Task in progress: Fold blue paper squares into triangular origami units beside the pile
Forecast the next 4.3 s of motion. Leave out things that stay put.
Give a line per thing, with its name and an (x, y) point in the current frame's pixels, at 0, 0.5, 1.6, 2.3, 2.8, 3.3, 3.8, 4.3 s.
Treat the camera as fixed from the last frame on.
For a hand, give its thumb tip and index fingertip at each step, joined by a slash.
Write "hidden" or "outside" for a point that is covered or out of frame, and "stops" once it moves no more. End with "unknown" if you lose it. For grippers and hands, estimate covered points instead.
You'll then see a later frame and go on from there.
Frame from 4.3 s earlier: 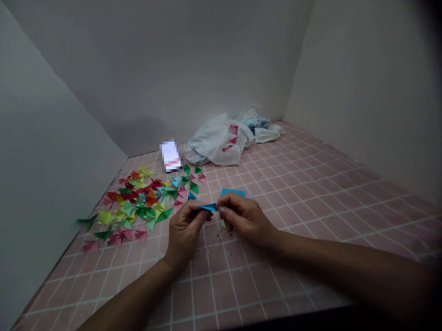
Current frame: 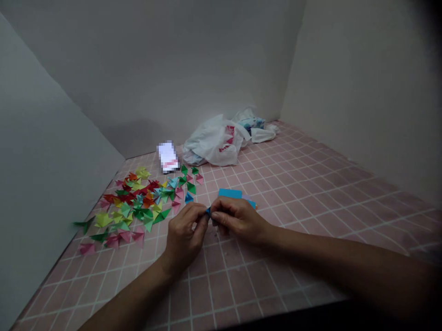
right hand: (210, 215)/(214, 219) (210, 214)/(214, 219) (217, 207)/(219, 210) (213, 210)/(214, 215) (210, 216)/(214, 218) (209, 212)/(214, 219) (216, 207)/(221, 212) (218, 207)/(220, 203)

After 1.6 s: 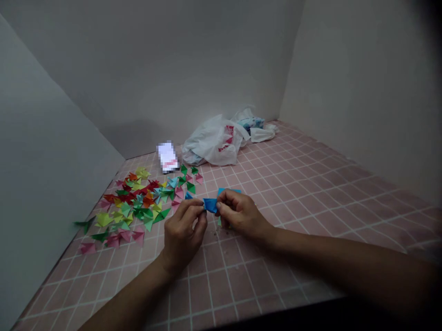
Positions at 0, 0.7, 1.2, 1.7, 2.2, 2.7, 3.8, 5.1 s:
folded blue origami paper: (211, 205) (209, 207) (207, 210) (209, 210) (212, 206) (215, 208) (213, 215) (213, 220)
left hand: (202, 211)/(205, 213) (205, 213)/(209, 215) (203, 213)/(207, 217) (205, 213)/(209, 218) (203, 212)/(207, 216) (205, 213)/(211, 216) (210, 211)/(203, 207) (213, 216)/(206, 214)
right hand: (216, 206)/(218, 209) (212, 209)/(213, 214) (209, 215)/(213, 217) (209, 211)/(213, 218) (216, 206)/(221, 211) (217, 207)/(219, 202) (212, 211)/(216, 212) (208, 216)/(216, 214)

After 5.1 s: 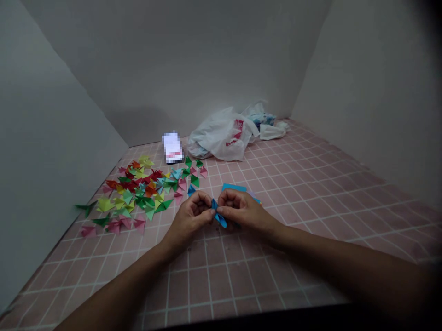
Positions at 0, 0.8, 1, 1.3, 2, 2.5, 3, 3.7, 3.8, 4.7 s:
folded blue origami paper: (218, 214) (218, 215) (217, 215) (217, 215) (217, 218) (220, 226) (216, 211) (214, 209) stops
left hand: (218, 210)/(211, 207) (219, 207)/(212, 206) (219, 205)/(213, 207) (218, 206)/(213, 207) (220, 208)/(213, 209) (221, 216)/(217, 213) (215, 207)/(209, 209) (211, 207)/(208, 202) (210, 206)/(206, 200) (213, 202)/(214, 205)
right hand: (213, 210)/(221, 208) (215, 211)/(220, 208) (216, 211)/(220, 209) (216, 212)/(220, 210) (216, 206)/(221, 212) (220, 211)/(226, 218) (218, 199)/(221, 207) (222, 207)/(219, 206) (220, 205)/(220, 201) (214, 206)/(217, 208)

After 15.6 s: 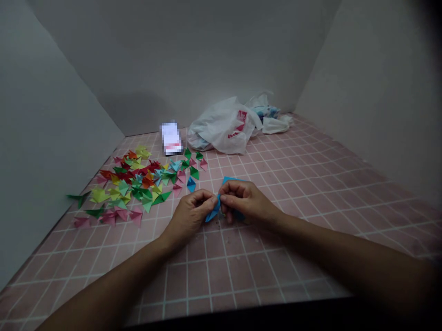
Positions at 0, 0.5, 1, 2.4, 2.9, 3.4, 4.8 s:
folded blue origami paper: (215, 211) (214, 210) (215, 210) (215, 209) (215, 211) (216, 213) (214, 195)
left hand: (220, 198)/(216, 207) (219, 197)/(215, 207) (221, 198)/(216, 207) (218, 197)/(216, 207) (220, 199)/(218, 207) (221, 200)/(219, 209) (213, 198)/(207, 187)

